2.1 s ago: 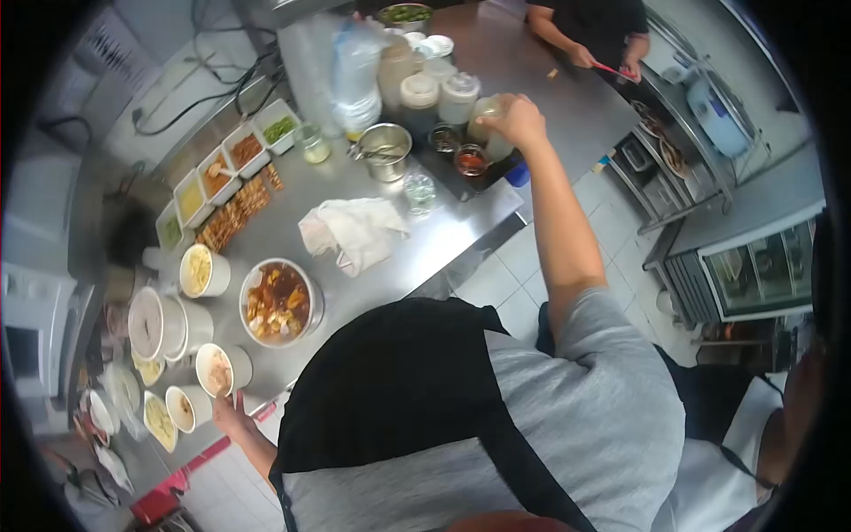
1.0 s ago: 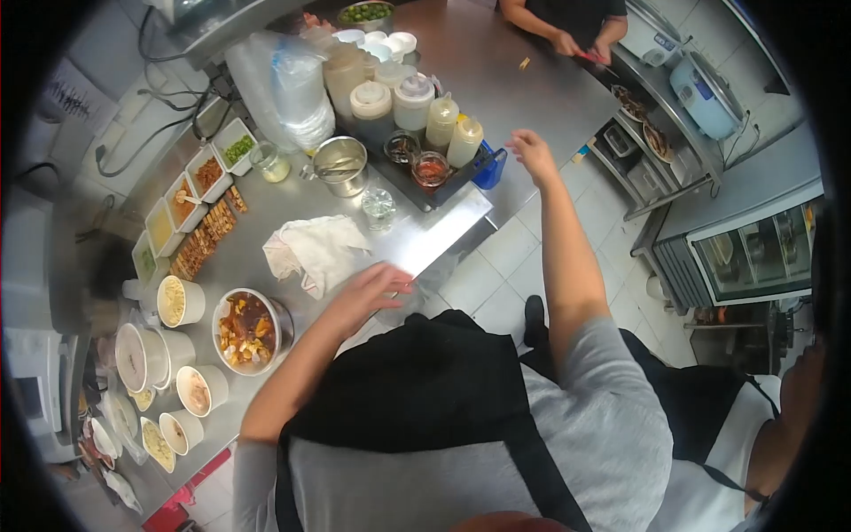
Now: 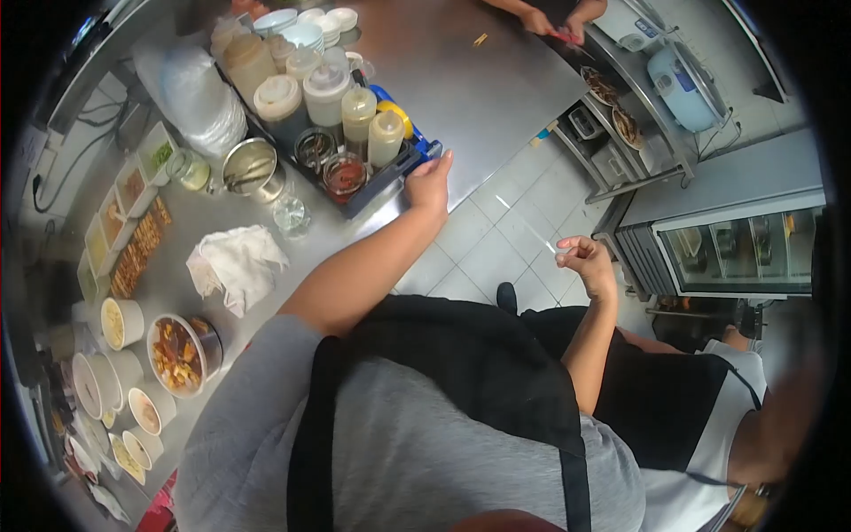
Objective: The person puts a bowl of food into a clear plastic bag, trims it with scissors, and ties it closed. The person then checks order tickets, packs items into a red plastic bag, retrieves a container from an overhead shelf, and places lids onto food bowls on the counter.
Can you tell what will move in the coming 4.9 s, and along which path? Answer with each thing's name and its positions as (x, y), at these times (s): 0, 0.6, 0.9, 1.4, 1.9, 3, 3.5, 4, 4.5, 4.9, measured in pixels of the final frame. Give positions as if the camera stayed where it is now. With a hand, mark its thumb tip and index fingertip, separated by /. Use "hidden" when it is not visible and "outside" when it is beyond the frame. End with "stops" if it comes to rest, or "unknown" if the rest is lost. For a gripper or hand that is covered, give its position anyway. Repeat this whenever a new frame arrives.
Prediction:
strip of clear tape: (529, 226) (497, 264) (417, 288) (155, 361) hidden hidden hidden hidden hidden hidden
left hand: (451, 152)/(446, 161) (447, 156)/(443, 169) (477, 182)/(468, 185) (137, 374)/(117, 394) (183, 395)/(172, 408) (166, 390)/(167, 361) (179, 436)/(162, 415) (169, 458)/(156, 441) (154, 455)/(146, 435) (111, 430)/(89, 404)
right hand: (560, 258)/(562, 246) (506, 278)/(503, 274) (476, 300)/(472, 300) (311, 260)/(314, 256) (183, 302)/(183, 294) (162, 324)/(162, 317) (117, 75)/(121, 54) (112, 65)/(119, 46) (88, 70)/(101, 51) (167, 458)/(153, 459)

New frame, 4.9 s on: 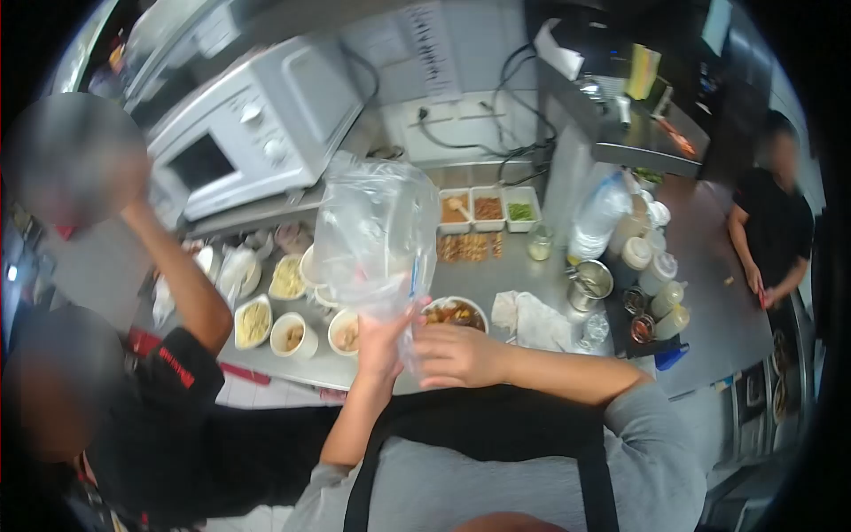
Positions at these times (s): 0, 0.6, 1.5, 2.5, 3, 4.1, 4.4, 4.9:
lidded bowl of brown saucy food: (455, 317) (455, 317) (455, 317) (455, 317) (455, 317) (467, 364) (471, 373) (474, 343)
clear plastic bag: (375, 239) (574, 316) (458, 336) (404, 278) (316, 357) (431, 283) (454, 288) (439, 343)
left hand: (408, 309)/(386, 275) (454, 408)/(434, 283) (411, 319)/(393, 287) (366, 316)/(369, 279) (310, 403)/(292, 370) (416, 288)/(420, 265) (429, 292)/(430, 259) (445, 362)/(448, 321)
right hand: (430, 376)/(420, 363) (616, 269)/(633, 273) (508, 356)/(490, 293) (416, 284)/(404, 269) (489, 336)/(501, 310) (486, 389)/(486, 390) (485, 402)/(499, 383) (488, 370)/(494, 353)

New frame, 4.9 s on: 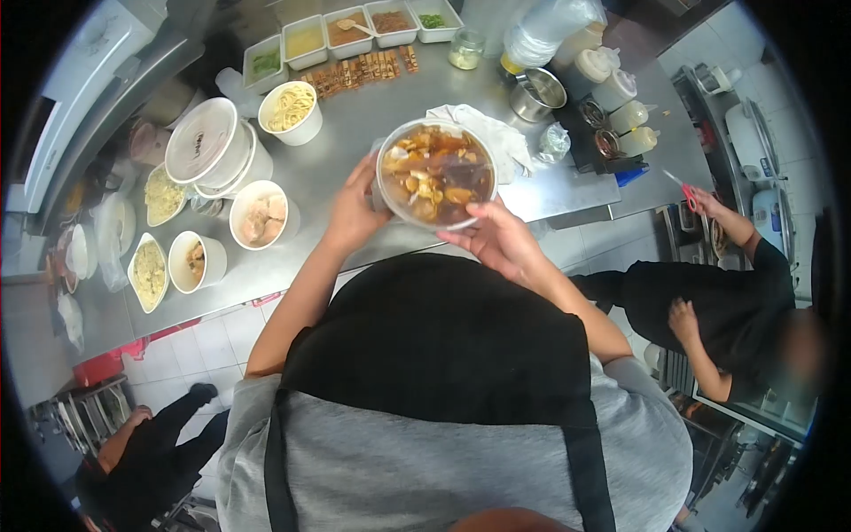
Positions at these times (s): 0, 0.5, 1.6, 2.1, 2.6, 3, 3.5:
lidded bowl of brown saucy food: (436, 174) (405, 152) stops
clear plastic bag: (380, 186) (402, 202) (445, 158) (420, 136) (397, 145) (379, 139) (403, 133)
left hand: (396, 209)/(385, 155) (383, 237)/(377, 200) (417, 165)/(414, 157) (322, 165)/(308, 149) (352, 100)/(351, 86) (297, 56)/(306, 30) (320, 159)/(318, 153)
right hand: (472, 205)/(463, 182) (446, 182)/(434, 184) (465, 154)/(462, 141) (502, 106)/(495, 92) (365, 129)/(365, 127) (380, 135)/(381, 127) (487, 78)/(484, 68)

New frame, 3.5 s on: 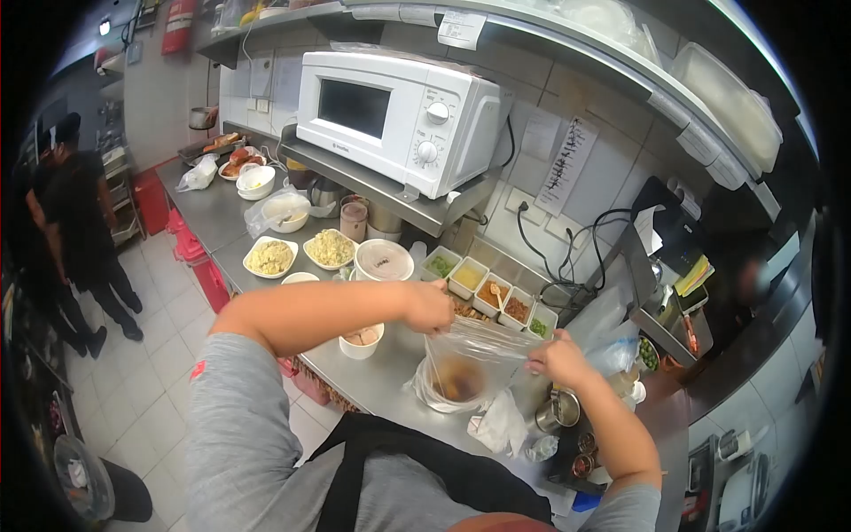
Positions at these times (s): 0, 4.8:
right hand: (529, 368)/(532, 364) (687, 471)/(683, 467)

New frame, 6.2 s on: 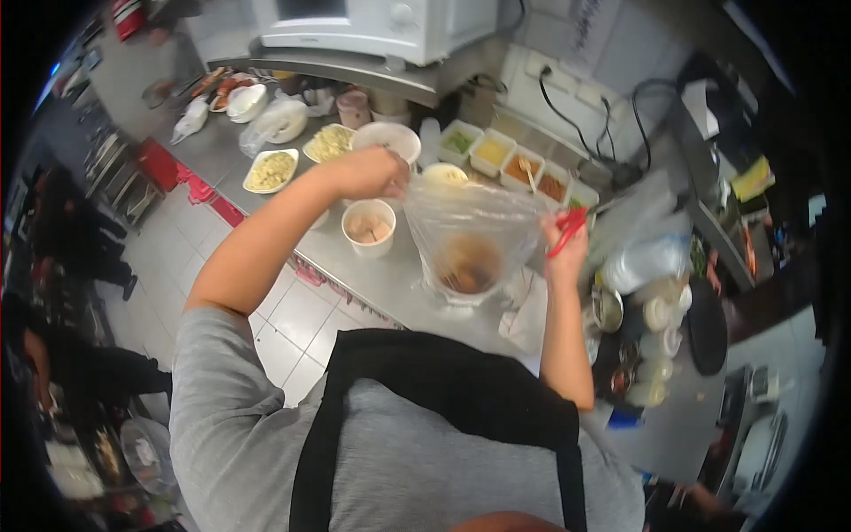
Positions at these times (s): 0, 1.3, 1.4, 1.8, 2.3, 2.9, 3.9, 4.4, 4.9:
red-handled scissors: (569, 229) (574, 203) (555, 194) (515, 208) (526, 199) (509, 209) (739, 391) (681, 360) hidden
left hand: (396, 200)/(401, 187) (484, 201)/(481, 193) (487, 201)/(484, 192) (491, 202)/(490, 194) (490, 211)/(488, 202) (485, 208)/(486, 205) (432, 181)/(441, 148) (438, 202)/(449, 169) (372, 228)/(349, 168)
right hand: (543, 221)/(561, 216) (613, 233)/(610, 197) (595, 229)/(593, 194) (547, 216)/(539, 183) (553, 212)/(545, 172) (514, 196)/(507, 174) (741, 403)/(743, 397) (686, 362)/(686, 357) (703, 321)/(709, 312)

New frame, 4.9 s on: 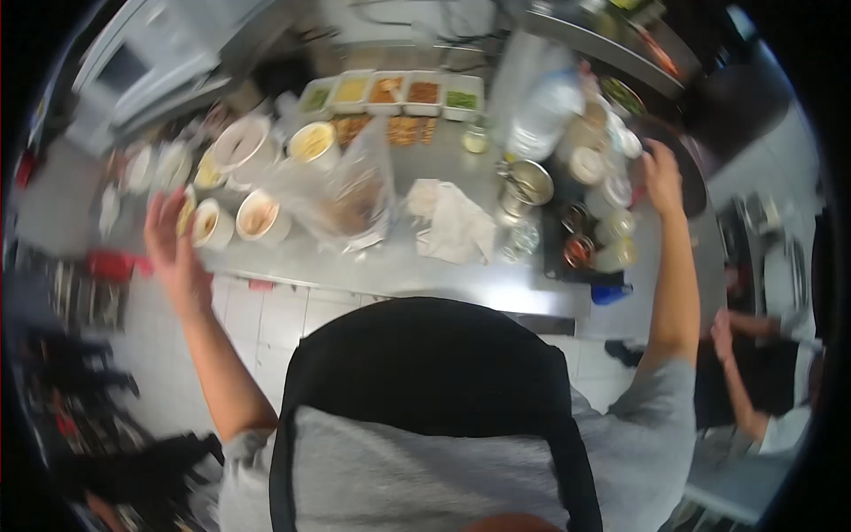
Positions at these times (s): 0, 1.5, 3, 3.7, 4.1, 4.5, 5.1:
clear plastic bag: (340, 193) (350, 198) (342, 202) (323, 208) (342, 204) (314, 205) (343, 219)
left hand: (189, 231)/(162, 195) (306, 170)/(312, 182) (334, 200)/(336, 187) (318, 173)/(327, 163) (304, 201)/(301, 203) (299, 150)/(303, 170) (319, 206)/(318, 212)
right hand: (646, 155)/(650, 143) (374, 163)/(367, 159) (337, 186)/(329, 180) (318, 182)/(320, 177) (389, 192)/(399, 201) (354, 110)/(353, 137) (367, 180)/(378, 192)

